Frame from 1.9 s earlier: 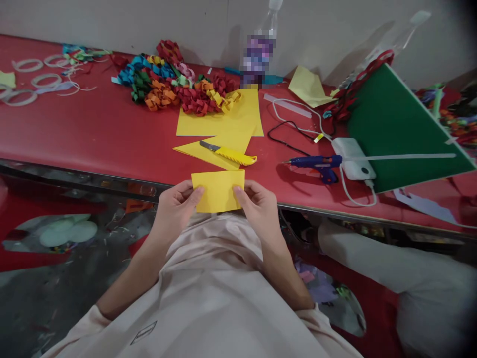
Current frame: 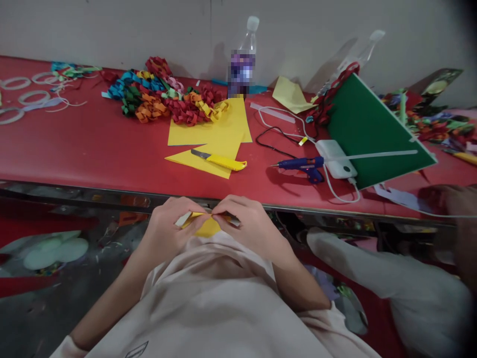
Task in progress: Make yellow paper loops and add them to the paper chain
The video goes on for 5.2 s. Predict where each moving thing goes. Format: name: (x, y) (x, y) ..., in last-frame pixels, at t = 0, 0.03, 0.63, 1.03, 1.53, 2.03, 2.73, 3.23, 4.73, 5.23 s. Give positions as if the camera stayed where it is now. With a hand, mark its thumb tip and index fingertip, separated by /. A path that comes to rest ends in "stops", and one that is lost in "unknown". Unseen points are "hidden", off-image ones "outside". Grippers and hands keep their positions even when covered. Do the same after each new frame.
small folded yellow paper: (206, 225) (206, 225) (175, 220) (203, 221) (190, 183) (183, 180) (189, 180) (186, 180) (188, 172) (188, 173)
yellow utility knife: (220, 160) (220, 160) (220, 160) (220, 160) (216, 158) (228, 181) (227, 180) (229, 181) (233, 175) (235, 178)
left hand: (205, 216)/(206, 216) (204, 217)/(204, 217) (168, 212)/(168, 213) (175, 206)/(176, 205) (185, 200)/(200, 189) (170, 191)/(184, 179) (196, 192)/(203, 177) (195, 196)/(207, 179) (201, 184)/(213, 170) (201, 181)/(211, 176)
right hand: (216, 216)/(213, 219) (216, 216)/(213, 219) (235, 207)/(233, 211) (212, 203)/(214, 210) (216, 164)/(219, 154) (241, 186)/(234, 176) (238, 185)/(232, 177) (238, 186)/(232, 178) (240, 180)/(237, 173) (242, 182)/(239, 174)

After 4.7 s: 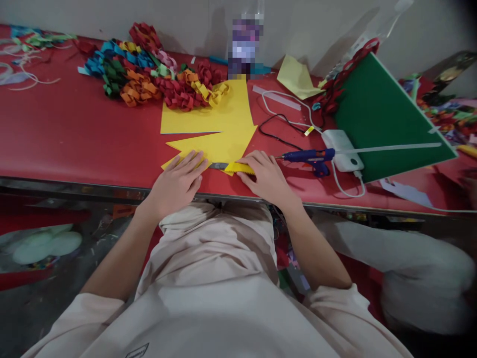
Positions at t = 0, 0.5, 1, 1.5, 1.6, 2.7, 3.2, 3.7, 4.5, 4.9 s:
small folded yellow paper: (183, 164) (182, 165) (179, 165) (180, 163) (179, 162) (134, 153) (136, 157) stops
large creased yellow paper sheet: (222, 144) (222, 144) (222, 144) (222, 144) (222, 144) (222, 144) (228, 148) (175, 127) (239, 225) (252, 232)
yellow utility knife: (234, 167) (236, 170) (231, 173) (223, 163) (222, 160) (231, 143) (277, 158) (257, 162) (245, 157) (245, 157)
left hand: (199, 177)/(212, 161) (199, 174)/(210, 168) (194, 173)/(203, 153) (194, 174)/(204, 154) (194, 174)/(203, 155) (143, 165)/(142, 147) (205, 158)/(211, 157) (123, 116)/(115, 109) (173, 228)/(173, 226) (186, 214)/(183, 213)
right hand: (242, 173)/(238, 165) (244, 174)/(240, 166) (238, 177)/(236, 169) (229, 168)/(228, 160) (226, 165)/(226, 158) (237, 150)/(238, 145) (277, 171)/(278, 163) (256, 170)/(260, 165) (272, 207)/(270, 215) (279, 212)/(283, 224)

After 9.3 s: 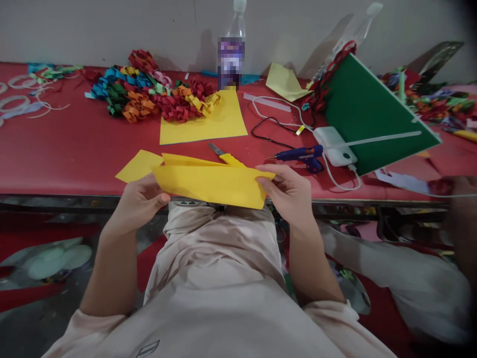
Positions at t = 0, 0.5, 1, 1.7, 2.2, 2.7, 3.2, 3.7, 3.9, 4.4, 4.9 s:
large creased yellow paper sheet: (213, 182) (215, 191) (215, 194) (181, 179) (187, 181) (185, 182) (185, 180) (189, 181) (188, 181) (182, 185) (207, 168)
right hand: (258, 179)/(256, 168) (259, 179)/(256, 171) (257, 180)/(252, 172) (224, 192)/(212, 190) (199, 192)/(202, 190) (193, 183)/(190, 171) (198, 175)/(196, 161) (224, 176)/(223, 163) (224, 175)/(223, 163) (218, 174)/(218, 161) (213, 172)/(211, 174)

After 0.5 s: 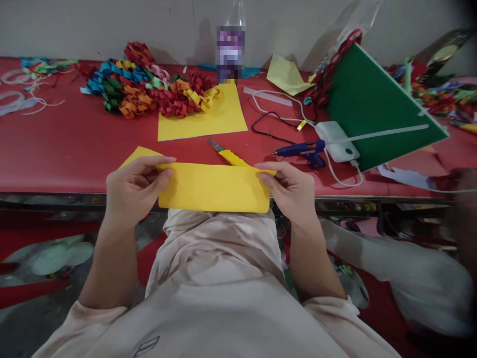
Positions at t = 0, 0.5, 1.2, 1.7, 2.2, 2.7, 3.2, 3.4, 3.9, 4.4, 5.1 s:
large creased yellow paper sheet: (214, 188) (214, 191) (180, 176) (186, 179) (183, 179) (183, 178) (187, 178) (187, 178) (180, 182) (205, 165) (219, 180)
left hand: (173, 171)/(172, 159) (172, 177)/(170, 167) (140, 207)/(149, 196) (182, 184)/(174, 188) (176, 176)/(181, 166) (172, 174)/(173, 163) (166, 174)/(150, 165) (166, 173)/(147, 170) (188, 167)/(183, 163) (174, 174)/(178, 144) (191, 178)/(198, 178)
right hand: (259, 175)/(255, 167) (256, 177)/(252, 168) (223, 189)/(211, 188) (198, 190)/(201, 188) (192, 180)/(189, 168) (197, 172)/(195, 158) (223, 173)/(222, 160) (223, 172)/(223, 160) (217, 171)/(217, 157) (212, 169)/(210, 171) (226, 171)/(220, 171)

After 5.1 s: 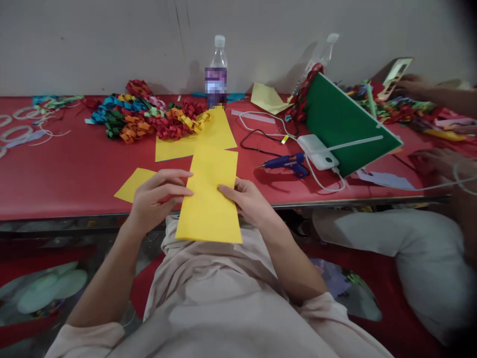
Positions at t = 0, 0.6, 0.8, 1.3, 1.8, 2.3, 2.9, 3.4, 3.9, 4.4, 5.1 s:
large creased yellow paper sheet: (211, 195) (215, 173) (215, 182) (216, 192) (212, 194) (211, 207) (214, 209) (206, 210) (205, 234) (195, 214) (195, 182)
left hand: (185, 195)/(192, 195) (203, 177)/(185, 153) (201, 173)/(192, 153) (199, 173)/(203, 167) (202, 177)/(201, 175) (204, 193)/(201, 194) (187, 190)/(181, 189) (179, 184)/(180, 185) (206, 205)/(203, 208) (175, 204)/(174, 207) (175, 172)/(176, 177)
right hand: (216, 186)/(213, 187) (227, 173)/(240, 141) (229, 179)/(230, 155) (235, 178)/(227, 170) (224, 181)/(221, 177) (218, 192)/(225, 196) (234, 198)/(237, 204) (231, 202)/(235, 209) (206, 210)/(214, 217) (203, 193)/(213, 204) (207, 96)/(228, 88)

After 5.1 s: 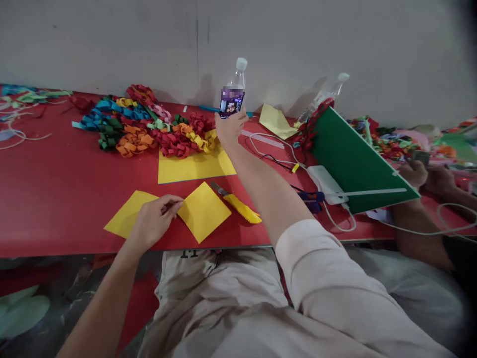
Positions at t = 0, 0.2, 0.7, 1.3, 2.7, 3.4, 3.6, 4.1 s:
large creased yellow paper sheet: (203, 212) (203, 214) (202, 213) (207, 212) (192, 211) stops
smartphone with lit screen: (232, 102) (232, 103) (247, 100) (255, 96) (234, 112) stops
left hand: (183, 203)/(182, 205) (183, 204)/(181, 206) (183, 205)/(182, 205) (194, 192)/(204, 190) (188, 189)/(191, 194) stops
right hand: (220, 114)/(243, 109) (224, 113)/(244, 109) (237, 109)/(256, 104) (240, 103)/(259, 96) (229, 131)/(234, 116) stops

